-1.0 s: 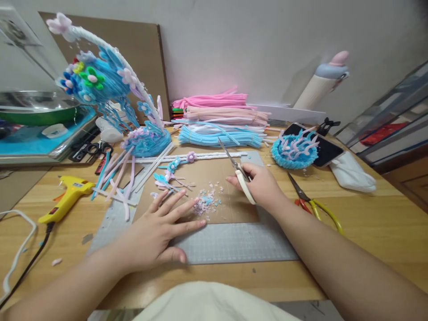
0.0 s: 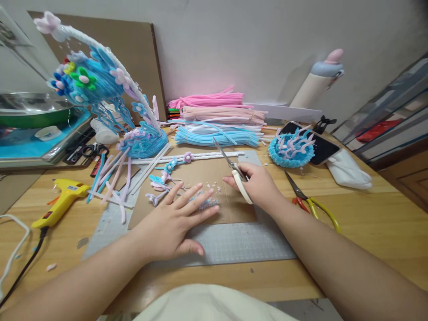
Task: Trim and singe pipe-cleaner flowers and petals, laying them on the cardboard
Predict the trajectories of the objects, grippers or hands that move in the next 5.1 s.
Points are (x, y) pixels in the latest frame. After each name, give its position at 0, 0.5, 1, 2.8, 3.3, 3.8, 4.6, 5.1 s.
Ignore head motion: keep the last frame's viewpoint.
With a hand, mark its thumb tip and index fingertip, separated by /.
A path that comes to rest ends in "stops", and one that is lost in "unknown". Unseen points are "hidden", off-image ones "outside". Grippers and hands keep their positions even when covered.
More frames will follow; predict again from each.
white-handled scissors: (235, 170) (237, 167) (243, 161) hidden (238, 168) (237, 171) (233, 183) (232, 182)
pile of blue and pink fuzz trimmings: (208, 202) (210, 197) (200, 199) hidden (192, 205) stops
left hand: (206, 257)/(220, 210) (219, 249)/(225, 202) (251, 259)/(247, 210) (212, 189)/(220, 193) (164, 171)/(169, 164) (128, 204)/(141, 182) (128, 220)/(140, 206) (181, 216)/(175, 197)
right hand: (220, 179)/(239, 182) (223, 175)/(240, 179) (231, 166)/(232, 165) unknown

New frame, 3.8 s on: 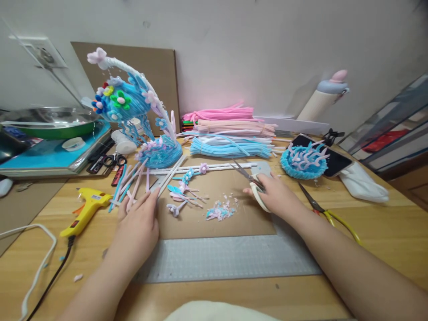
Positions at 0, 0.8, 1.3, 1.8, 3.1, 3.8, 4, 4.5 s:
white-handled scissors: (253, 182) (249, 193) (248, 193) (248, 193) (244, 192) (248, 191) (248, 192) (250, 189)
lavender pipe-cleaner flower: (174, 210) (174, 210) (174, 210) (174, 210) (174, 210) (174, 210) (174, 210) (169, 220)
pile of blue and pink fuzz trimmings: (221, 210) (221, 210) (221, 210) (218, 223) (227, 221) stops
left hand: (149, 213)/(160, 191) (151, 229)/(161, 215) (201, 226)/(193, 207) (219, 248)/(211, 208) (215, 213)/(225, 215) (194, 192)/(203, 180) (165, 181)/(169, 183) (182, 196)/(185, 200)
right hand: (244, 189)/(255, 192) (244, 201)/(255, 203) (244, 203)/(254, 202) (245, 203)/(254, 202) (243, 199)/(249, 196) (245, 201)/(253, 200) (245, 201)/(253, 200) (246, 198)/(257, 198)

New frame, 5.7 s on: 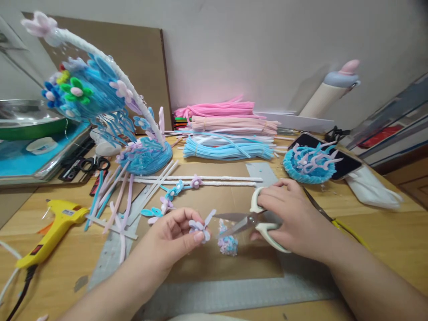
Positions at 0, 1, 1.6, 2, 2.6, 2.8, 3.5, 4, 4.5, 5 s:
white-handled scissors: (253, 220) (251, 234) (252, 236) (250, 238) (249, 240) (250, 240) (250, 236) (250, 242) stops
lavender pipe-cleaner flower: (202, 228) (198, 253) (200, 255) (202, 256) (197, 253) (196, 253) (196, 251) (199, 257) stops
left hand: (209, 231)/(201, 226) (199, 256)/(198, 246) (205, 257)/(200, 249) (207, 256)/(200, 247) (204, 254)/(194, 244) (201, 254)/(194, 244) (203, 246)/(198, 248) (206, 251)/(201, 251) stops
right hand: (252, 225)/(262, 218) (254, 230)/(267, 228) (263, 227)/(265, 229) (264, 228)/(266, 232) (251, 231)/(270, 236) (249, 233)/(271, 236) (258, 226)/(271, 233) (253, 231)/(270, 235) stops

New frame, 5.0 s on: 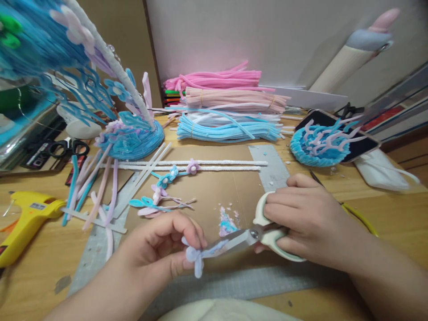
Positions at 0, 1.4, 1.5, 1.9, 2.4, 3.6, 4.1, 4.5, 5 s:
white-handled scissors: (255, 234) (254, 237) (254, 237) (255, 237) (255, 237) (265, 209) (254, 214) (254, 215) (249, 229)
lavender pipe-cleaner flower: (195, 255) (194, 258) (195, 258) (196, 258) (194, 260) (197, 247) (176, 216) (182, 224) (182, 232)
left hand: (204, 253)/(198, 251) (204, 256)/(197, 255) (204, 258)/(198, 256) (205, 257)/(199, 253) (204, 258)/(195, 257) (198, 244)/(199, 248) (184, 213)/(178, 200) (189, 223)/(187, 213) (184, 228)/(192, 220)
right hand: (256, 223)/(279, 228) (255, 231)/(279, 232) (256, 228)/(279, 231) (262, 222)/(282, 232) (258, 225)/(281, 234) (261, 221)/(288, 220) (255, 218)/(273, 217) (255, 219)/(272, 214) (253, 225)/(272, 229)

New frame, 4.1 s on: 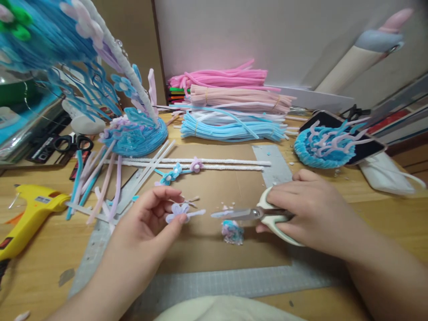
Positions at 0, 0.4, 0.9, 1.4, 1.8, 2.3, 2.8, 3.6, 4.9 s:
white-handled scissors: (257, 213) (258, 214) (252, 228) (251, 226) (251, 224) (250, 225) (250, 228) (249, 226) (248, 223)
lavender pipe-cleaner flower: (180, 213) (186, 221) (186, 229) (189, 230) (191, 232) (192, 234) (190, 233) (190, 219) (189, 221)
left hand: (188, 210)/(182, 197) (192, 221)/(190, 211) (188, 225)/(196, 217) (189, 229)/(198, 220) (191, 229)/(201, 223) (191, 231)/(204, 228) (190, 231)/(203, 225) (193, 223)/(192, 214) (185, 227)/(186, 233)
right hand: (258, 217)/(276, 217) (259, 218)/(275, 214) (256, 225)/(276, 229) (255, 224)/(272, 226) (256, 226)/(271, 225) (255, 226)/(271, 225) (251, 236)/(274, 232) (246, 232)/(276, 234) (251, 228)/(270, 229)

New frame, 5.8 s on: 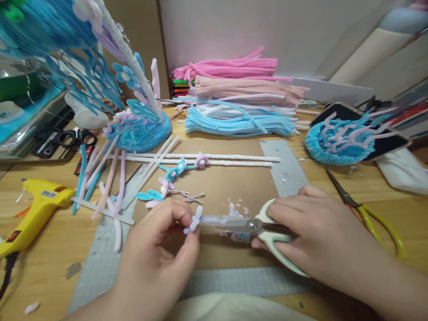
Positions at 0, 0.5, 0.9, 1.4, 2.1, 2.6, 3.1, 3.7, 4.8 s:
white-handled scissors: (254, 227) (254, 228) (255, 228) (270, 211) (259, 218) (256, 220) (257, 221) (271, 202) (272, 217)
lavender pipe-cleaner flower: (196, 221) (195, 221) (194, 221) (192, 219) (189, 211) (190, 213) (192, 214) (198, 209) (193, 214)
left hand: (194, 226)/(194, 234) (195, 225)/(192, 235) (198, 224)/(192, 234) (194, 222)/(191, 226) (188, 218)/(189, 217) (191, 219)/(192, 219) (196, 217)/(193, 217) (192, 218)/(191, 220) (193, 215)/(176, 198)
right hand: (256, 234)/(281, 235) (254, 237)/(281, 237) (254, 239)/(285, 241) (261, 228)/(291, 231) (274, 216)/(285, 227) (276, 216)/(282, 226) (273, 217)/(284, 230) (266, 212)/(292, 219) (269, 235)/(302, 229)

